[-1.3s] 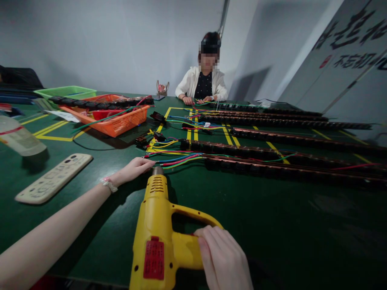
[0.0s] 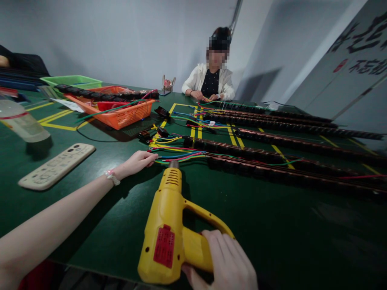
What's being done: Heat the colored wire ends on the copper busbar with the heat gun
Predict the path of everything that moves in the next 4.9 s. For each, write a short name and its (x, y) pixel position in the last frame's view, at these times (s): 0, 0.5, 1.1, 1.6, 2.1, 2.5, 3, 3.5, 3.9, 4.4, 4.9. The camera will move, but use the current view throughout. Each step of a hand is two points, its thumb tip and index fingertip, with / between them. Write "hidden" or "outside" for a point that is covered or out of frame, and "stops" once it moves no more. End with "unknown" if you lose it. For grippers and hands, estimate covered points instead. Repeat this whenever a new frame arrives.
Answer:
yellow heat gun: (169, 229) (147, 231) (182, 226) (208, 212) (186, 216) (146, 233) (149, 235) (190, 219) (204, 211) (170, 232) (140, 237)
right hand: (192, 261)/(203, 234) (171, 264)/(182, 233) (203, 256)/(216, 228) (224, 242)/(238, 222) (203, 253)/(214, 231) (172, 268)/(181, 235) (177, 266)/(186, 233) (213, 252)/(223, 225) (220, 247)/(235, 227) (194, 264)/(205, 245) (160, 272)/(179, 242)

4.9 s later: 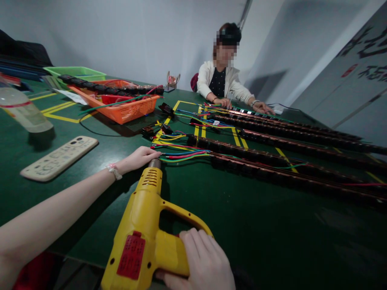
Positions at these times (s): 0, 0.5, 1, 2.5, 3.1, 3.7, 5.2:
yellow heat gun: (144, 234) (174, 232) (212, 214) (158, 232) (203, 216) (206, 216) (192, 223)
right hand: (164, 270)/(182, 241) (199, 266)/(208, 239) (227, 250)/(239, 230) (180, 265)/(194, 238) (220, 248)/(233, 229) (220, 249)/(239, 236) (214, 256)/(217, 218)

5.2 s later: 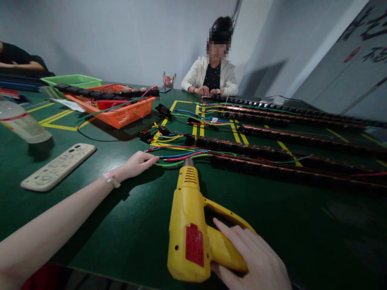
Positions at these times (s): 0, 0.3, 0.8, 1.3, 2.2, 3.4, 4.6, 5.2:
yellow heat gun: (192, 226) (207, 213) (205, 213) (172, 218) (154, 222) (163, 221) (175, 215) (194, 211)
left hand: (159, 158)/(148, 167) (159, 159)/(149, 166) (163, 160)/(163, 159) (166, 160)/(165, 161) (164, 154)/(164, 157) (166, 156)/(171, 158) (163, 160)/(169, 159) (166, 154)/(164, 160)
right hand: (216, 258)/(217, 220) (227, 245)/(234, 214) (223, 246)/(231, 223) (195, 247)/(199, 226) (186, 218)/(181, 201) (184, 206)/(186, 206) (188, 197)/(186, 190) (209, 193)/(202, 190)

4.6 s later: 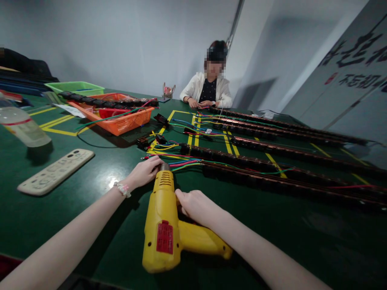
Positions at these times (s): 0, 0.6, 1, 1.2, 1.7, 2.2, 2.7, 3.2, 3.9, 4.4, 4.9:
yellow heat gun: (167, 222) (185, 218) (199, 214) (196, 214) (163, 226) (164, 222) (191, 214) (184, 215) (155, 220) (194, 216) (203, 236)
right hand: (179, 204)/(178, 198) (199, 201)/(194, 198) (211, 197)/(206, 196) (208, 197)/(203, 195) (180, 206)/(179, 204) (181, 204)/(179, 202) (205, 198)/(202, 199) (200, 199)/(198, 199) (173, 203)/(173, 198) (210, 201)/(207, 200) (210, 206)/(207, 206)

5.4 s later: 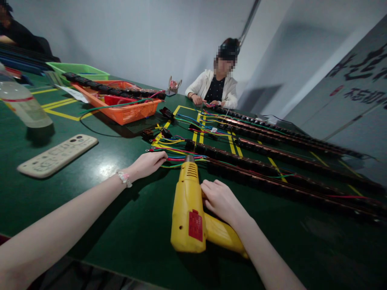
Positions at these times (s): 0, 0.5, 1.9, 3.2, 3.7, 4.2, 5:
yellow heat gun: (192, 211) (162, 217) (196, 209) (191, 208) (194, 209) (160, 217) (185, 211)
right hand: (205, 197)/(203, 193) (178, 200)/(178, 194) (211, 197)/(209, 193) (206, 197)/(204, 194) (211, 197)/(207, 196) (179, 201)/(179, 197) (201, 198)/(199, 196)

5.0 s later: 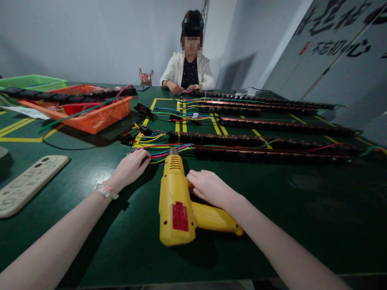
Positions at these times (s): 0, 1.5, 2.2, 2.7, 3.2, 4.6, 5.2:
yellow heat gun: (180, 203) (164, 204) (179, 199) (179, 200) (179, 201) (184, 199) (182, 206)
left hand: (150, 159)/(149, 159) (99, 148)/(88, 144) (71, 158)/(39, 160) (71, 158)/(32, 161) (89, 149)/(72, 144) (148, 158)/(152, 160) (149, 155)/(150, 156)
right hand: (192, 186)/(191, 184) (180, 189)/(180, 183) (194, 186)/(193, 181) (195, 185)/(193, 182) (194, 186)/(192, 184) (199, 182)/(196, 180) (195, 184)/(193, 183)

